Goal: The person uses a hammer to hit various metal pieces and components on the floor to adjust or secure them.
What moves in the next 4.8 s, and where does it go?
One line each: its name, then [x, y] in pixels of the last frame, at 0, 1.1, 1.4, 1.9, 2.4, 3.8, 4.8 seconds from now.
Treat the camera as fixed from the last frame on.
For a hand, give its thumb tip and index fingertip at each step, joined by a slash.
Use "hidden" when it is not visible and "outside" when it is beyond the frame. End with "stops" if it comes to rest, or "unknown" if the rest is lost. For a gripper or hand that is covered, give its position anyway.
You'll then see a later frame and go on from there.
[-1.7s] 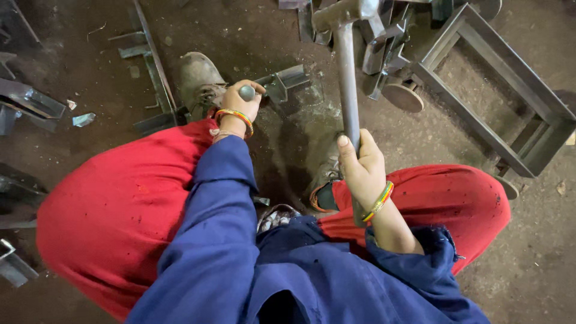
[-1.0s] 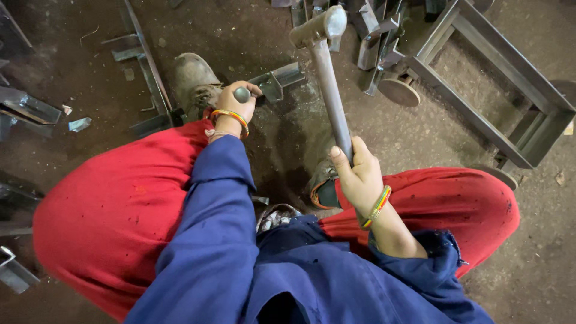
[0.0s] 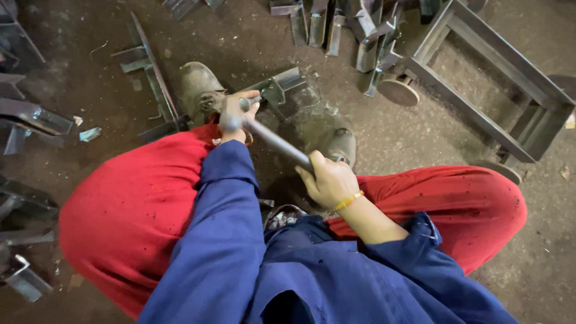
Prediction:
steel hammer with pipe handle: [265, 137] [260, 145] [261, 157] [258, 152] [254, 160] [269, 134] [264, 139]
right hand: [299, 170]/[312, 164] [295, 180]/[304, 170] [298, 181]/[308, 170] [295, 180]/[304, 169] [295, 189]/[303, 173] [299, 170]/[313, 167] [295, 175]/[305, 168]

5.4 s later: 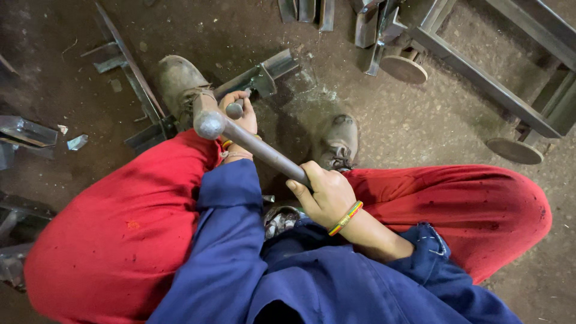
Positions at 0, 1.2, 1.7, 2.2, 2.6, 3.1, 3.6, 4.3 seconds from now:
steel hammer with pipe handle: [252, 146] [253, 149] [271, 133] [251, 161] [258, 163] [275, 129] [256, 143] [266, 113]
steel chisel: [238, 106] [238, 102] [241, 106] [244, 109] [240, 105] [238, 101] [235, 97] [255, 46]
left hand: [246, 97]/[245, 94] [247, 95]/[245, 92] [243, 104]/[239, 94] [253, 103]/[248, 96] [248, 96]/[245, 93] [244, 92]/[240, 88] [243, 94]/[239, 85] [269, 42]/[261, 40]
right hand: [290, 181]/[300, 172] [292, 185]/[301, 173] [301, 171]/[313, 165] [293, 188]/[304, 176] [296, 192]/[305, 176] [304, 170]/[317, 166] [291, 177]/[307, 175] [303, 170]/[307, 165]

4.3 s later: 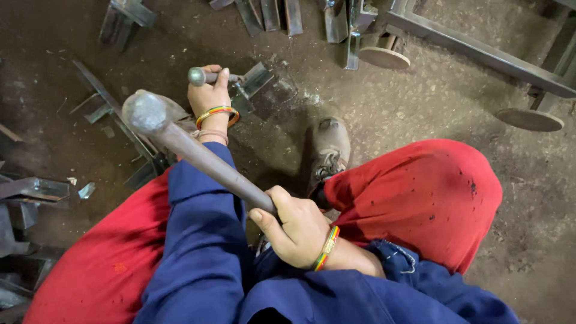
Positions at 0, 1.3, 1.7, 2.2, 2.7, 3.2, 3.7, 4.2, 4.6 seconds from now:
steel hammer with pipe handle: [207, 163] [229, 144] [241, 132] [273, 83] [261, 86] [266, 83] [289, 66] [298, 67] [311, 66]
steel chisel: [211, 77] [217, 74] [224, 68] [233, 60] [233, 60] [223, 52] [223, 57] [226, 57] [227, 53]
left hand: [224, 70]/[215, 71] [234, 66]/[223, 69] [238, 66]/[225, 69] [245, 67]/[232, 65] [245, 65]/[233, 67] [241, 63]/[232, 66] [238, 65]/[229, 64] [240, 68]/[231, 66] [241, 63]/[233, 60]
right hand: [255, 213]/[263, 204] [265, 204]/[272, 202] [271, 191]/[280, 190] [288, 136]/[301, 144] [282, 140]/[297, 144] [283, 137]/[300, 142] [295, 131]/[305, 141] [300, 132]/[308, 145] [307, 133]/[309, 144]

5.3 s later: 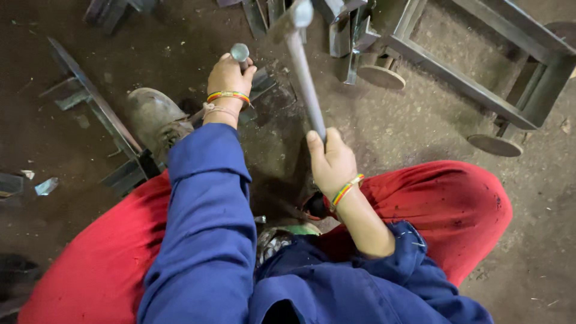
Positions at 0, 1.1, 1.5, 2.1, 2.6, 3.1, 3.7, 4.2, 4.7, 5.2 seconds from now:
steel hammer with pipe handle: [306, 81] [314, 97] [281, 106] [341, 83] [334, 78] [349, 72] [332, 68] [415, 134] [424, 133] [428, 118]
steel chisel: [240, 57] [250, 68] [246, 73] [233, 63] [248, 45] [257, 39] [211, 65] [188, 147] [192, 152] [248, 58]
left hand: [254, 68]/[248, 66] [261, 74]/[252, 69] [258, 78]/[248, 72] [245, 69]/[238, 64] [256, 58]/[249, 54] [260, 57]/[252, 50] [227, 63]/[220, 60] [166, 138]/[174, 141] [183, 141]/[181, 142] [257, 60]/[256, 54]
right hand: [313, 132]/[321, 140] [317, 143]/[326, 148] [297, 150]/[309, 155] [332, 131]/[326, 143] [328, 126]/[322, 139] [335, 128]/[331, 138] [326, 123]/[326, 132] [381, 183]/[372, 184] [387, 181]/[379, 190] [389, 172]/[384, 171]

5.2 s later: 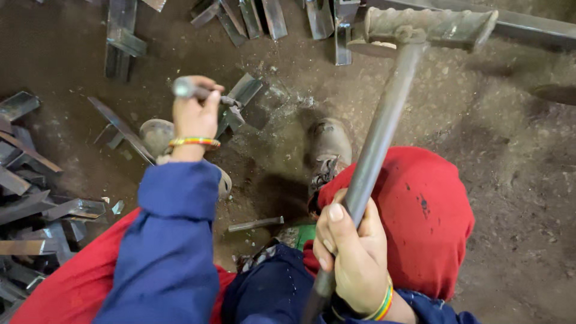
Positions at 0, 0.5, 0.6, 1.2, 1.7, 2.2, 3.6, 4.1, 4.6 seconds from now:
steel hammer with pipe handle: [383, 128] [381, 126] [385, 126] [386, 124] [374, 122] [367, 125] [328, 115] [285, 114] [280, 120]
steel chisel: [203, 94] [242, 98] [235, 93] [239, 70] [232, 75] [231, 69] [247, 74] [234, 72] [220, 67]
left hand: [214, 92]/[210, 86] [248, 100]/[252, 93] [244, 99]/[248, 94] [246, 75]/[251, 77] [240, 84]/[246, 85] [235, 79]/[241, 77] [249, 80]/[250, 75] [237, 79]/[240, 74] [223, 75]/[229, 70]
right hand: [337, 209]/[336, 207] [333, 204]/[332, 205] [337, 203]/[337, 202] [339, 199]/[340, 198] [330, 198]/[331, 200] [331, 195]/[334, 197] [307, 194]/[312, 195] [280, 174]/[291, 178] [274, 178]/[283, 186]

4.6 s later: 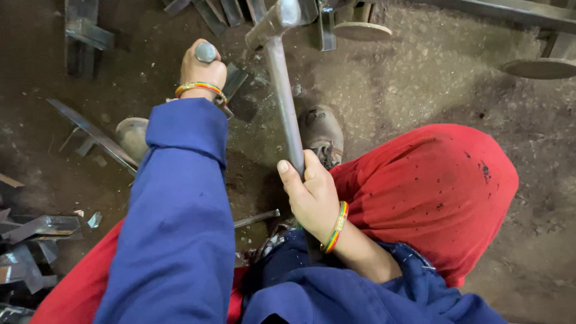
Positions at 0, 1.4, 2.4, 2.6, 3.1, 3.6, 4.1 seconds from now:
steel hammer with pipe handle: [284, 103] [311, 94] [313, 90] [311, 89] [310, 92] [300, 58] [287, 52]
steel chisel: [206, 54] [197, 25] [197, 20] [200, 19] [210, 19] [219, 20] [215, 20]
left hand: [210, 63]/[215, 58] [206, 29]/[205, 33] [203, 36]/[202, 26] [204, 33]/[202, 25] [212, 33]/[208, 23] [219, 38]/[212, 28] [217, 37]/[207, 22]
right hand: [282, 163]/[289, 171] [301, 163]/[304, 167] [302, 164]/[304, 170] [302, 165]/[303, 171] [302, 164]/[303, 170] [297, 144]/[301, 149] [284, 113]/[293, 122]

